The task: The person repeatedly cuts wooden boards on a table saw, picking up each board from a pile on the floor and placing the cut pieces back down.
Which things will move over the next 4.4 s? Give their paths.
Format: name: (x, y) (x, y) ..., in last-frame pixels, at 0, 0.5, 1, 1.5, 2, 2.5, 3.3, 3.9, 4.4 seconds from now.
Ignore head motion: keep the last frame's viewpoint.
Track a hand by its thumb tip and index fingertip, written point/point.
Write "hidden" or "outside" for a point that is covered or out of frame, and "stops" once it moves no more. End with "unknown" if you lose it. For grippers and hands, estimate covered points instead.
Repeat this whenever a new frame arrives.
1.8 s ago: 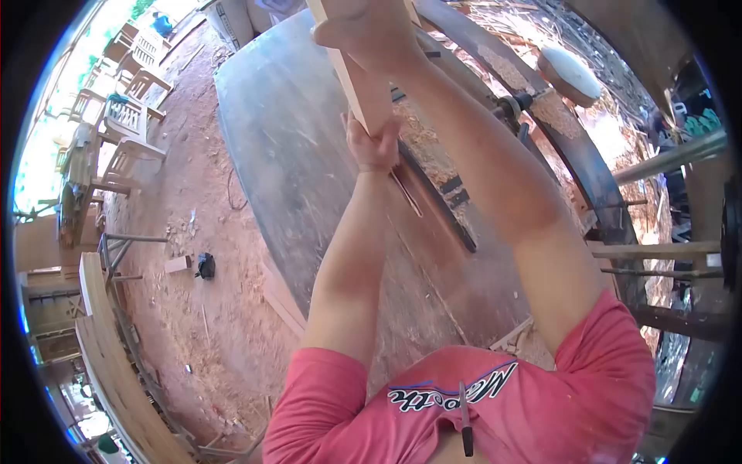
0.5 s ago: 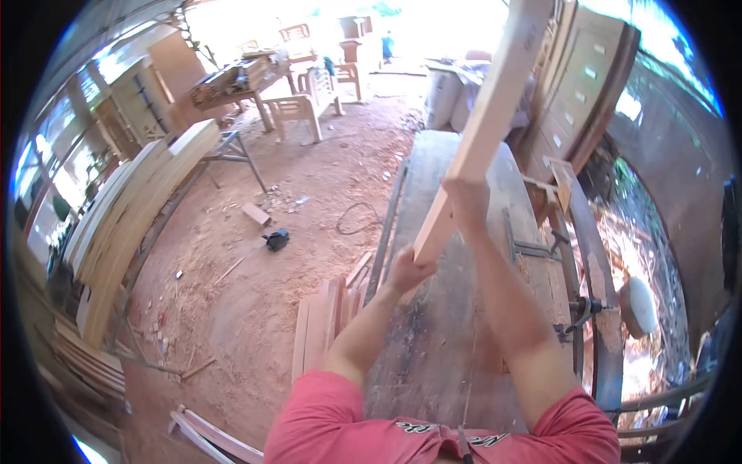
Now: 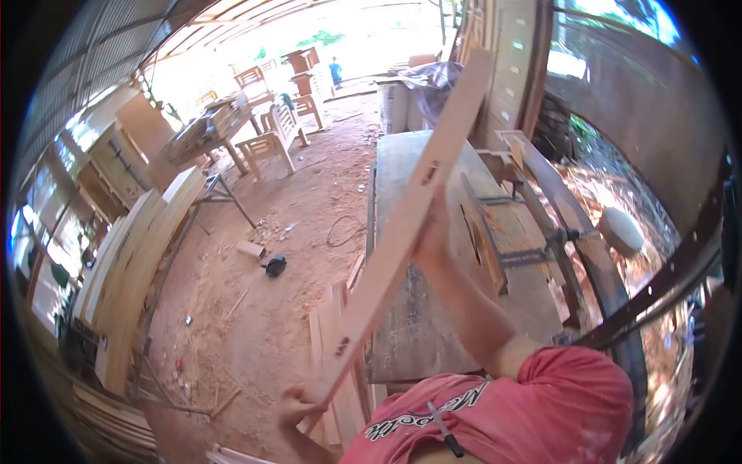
narrow pale wooden board with mortise slots: (403, 232) (312, 320) (302, 335) (291, 289) (485, 155) (551, 138) (526, 167) (504, 184) (504, 185)
left hand: (324, 408)/(316, 396) (250, 363)/(247, 316) (187, 334)/(199, 311) (192, 258)/(194, 236) (500, 67)/(487, 79) (570, 88)/(551, 82) (502, 245)/(491, 210) (510, 249)/(495, 227) (509, 250)/(495, 230)
right hand: (444, 189)/(410, 189) (390, 263)/(362, 269) (414, 353)/(413, 314) (489, 317)/(489, 314) (542, 219)/(539, 215) (517, 214)/(504, 184) (511, 164)/(514, 151) (496, 187)/(503, 175) (495, 186)/(502, 177)

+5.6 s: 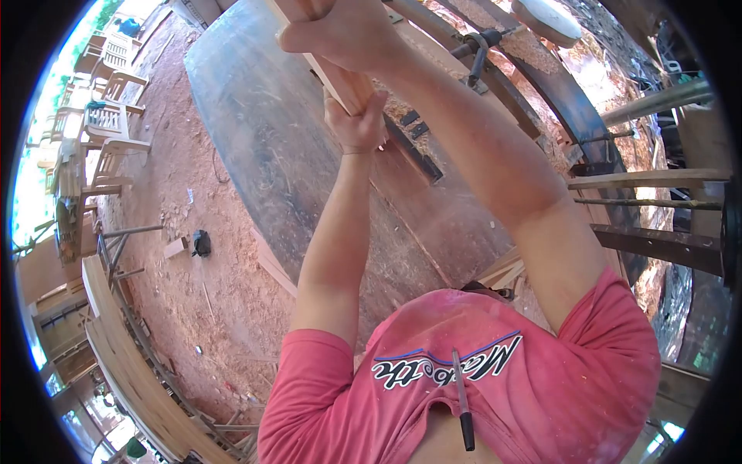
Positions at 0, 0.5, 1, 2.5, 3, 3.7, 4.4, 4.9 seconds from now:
narrow pale wooden board with mortise slots: (322, 41) (313, 44) (311, 44) outside (232, 42) (215, 116) (348, 310) (425, 353)
left hand: (381, 94)/(347, 79) (367, 82)/(343, 77) (364, 76)/(331, 65) (304, 26)/(286, 29) (265, 93)/(248, 85) (332, 339)/(317, 314) (425, 458)/(420, 452) (480, 449)/(479, 443)
right hand: (291, 28)/outside (279, 23)/outside (270, 15)/outside outside (170, 76)/(182, 49) (207, 349)/(188, 342) (342, 439)/(335, 435) (403, 421)/(406, 415)

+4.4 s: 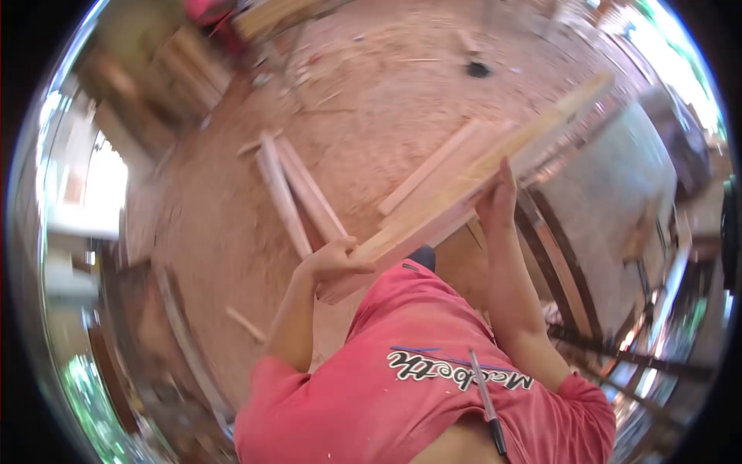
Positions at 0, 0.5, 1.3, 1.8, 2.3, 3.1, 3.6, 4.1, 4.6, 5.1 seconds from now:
narrow pale wooden board with mortise slots: (464, 197) (372, 274) (311, 235) (292, 203) stops
wide wooden board with one pale and one reddish face: hidden (478, 207) (478, 207) (478, 207) (478, 207) (479, 202) (463, 190) (430, 219) (454, 167) (604, 183)
left hand: (374, 267)/(361, 260) (314, 352)/(306, 348) (293, 247)/(291, 258) (294, 238)/(291, 246) (375, 245)/(368, 252) (433, 246)/(430, 238) (409, 224)/(417, 241) (332, 304)/(323, 295) (321, 265)/(329, 241) (465, 206)/(468, 198)
right hand: (504, 156)/(486, 149) (334, 242)/(337, 247) (275, 212)/(286, 218) (366, 248)/(376, 248) (438, 279)/(450, 271) (453, 280)/(460, 278) (472, 223)/(463, 231) (424, 227)/(420, 231) (472, 151)/(457, 148) (662, 183)/(645, 151)

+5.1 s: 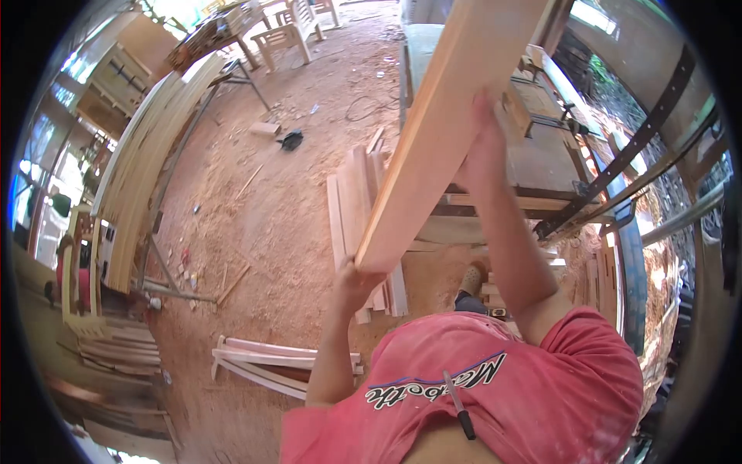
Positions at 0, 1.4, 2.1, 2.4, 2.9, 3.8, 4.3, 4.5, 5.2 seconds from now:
wide wooden board with one pale and one reddish face: (446, 122) (518, 42) (514, 53) (504, 53) (505, 60) (505, 64) (502, 67) (501, 67) (504, 58)
left hand: (381, 272)/(377, 260) (524, 104)/(518, 88) (527, 96)/(520, 85) (524, 93)/(514, 79) (521, 88)/(510, 75) (520, 82)/(509, 71) (518, 78)/(507, 69) (518, 76)/(505, 68) (514, 72)/(501, 64)
right hand: (481, 91)/(443, 82) (539, 12)/(531, 18) (534, 19)/(528, 22) (531, 12)/(523, 12) (526, 10)/(520, 11) (523, 8)/(517, 11) (522, 6)/(515, 7) (519, 5)/(513, 8) (515, 3)/(510, 8)

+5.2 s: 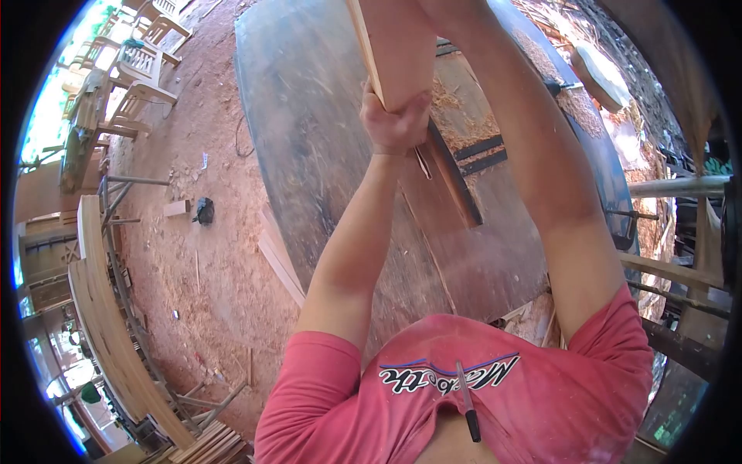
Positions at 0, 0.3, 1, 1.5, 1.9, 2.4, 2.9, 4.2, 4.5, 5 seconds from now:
wide wooden board with one pale and one reddish face: (394, 23) (384, 3) outside outside (232, 31) (203, 288) outside (195, 417) (336, 461) (403, 36)
left hand: (426, 94)/(392, 76) (417, 81)/(387, 67) (393, 48)/(368, 41) (360, 21)/(348, 17) (308, 147)/(295, 132) (291, 398)/(285, 391) outside unknown
right hand: outside outside outside outside (193, 29)/(224, 26) (203, 377)/(183, 337) (233, 458)/(224, 448) (403, 445)/(395, 394) outside/(216, 455) outside

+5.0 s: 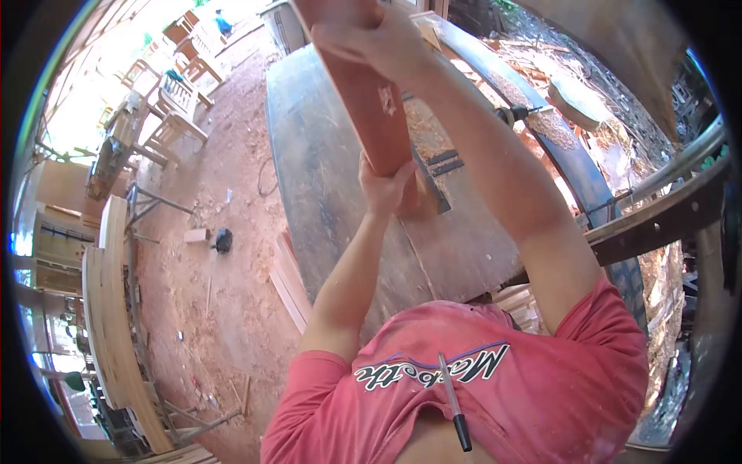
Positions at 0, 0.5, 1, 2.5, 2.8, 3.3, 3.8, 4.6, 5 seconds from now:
wide wooden board with one pale and one reddish face: (354, 58) (383, 84) (381, 89) (372, 84) (366, 66) (358, 51) (351, 46) (327, 30) (273, 58)
left hand: (413, 163)/(386, 146) (419, 156)/(393, 134) (413, 145)/(389, 128) (399, 121)/(376, 111) (397, 118)/(373, 105) (392, 110)/(368, 98) (383, 97)/(360, 86) (356, 76)/(347, 73) (324, 145)/(312, 135)
right hand: (323, 35)/(329, 22) (357, 46)/(359, 38) (351, 40)/(350, 31) (341, 29)/(340, 23) (338, 27)/(340, 21) (336, 22)/(337, 15) (331, 17)/(334, 14) (309, 8)/(313, 8) (247, 66)/(251, 57)

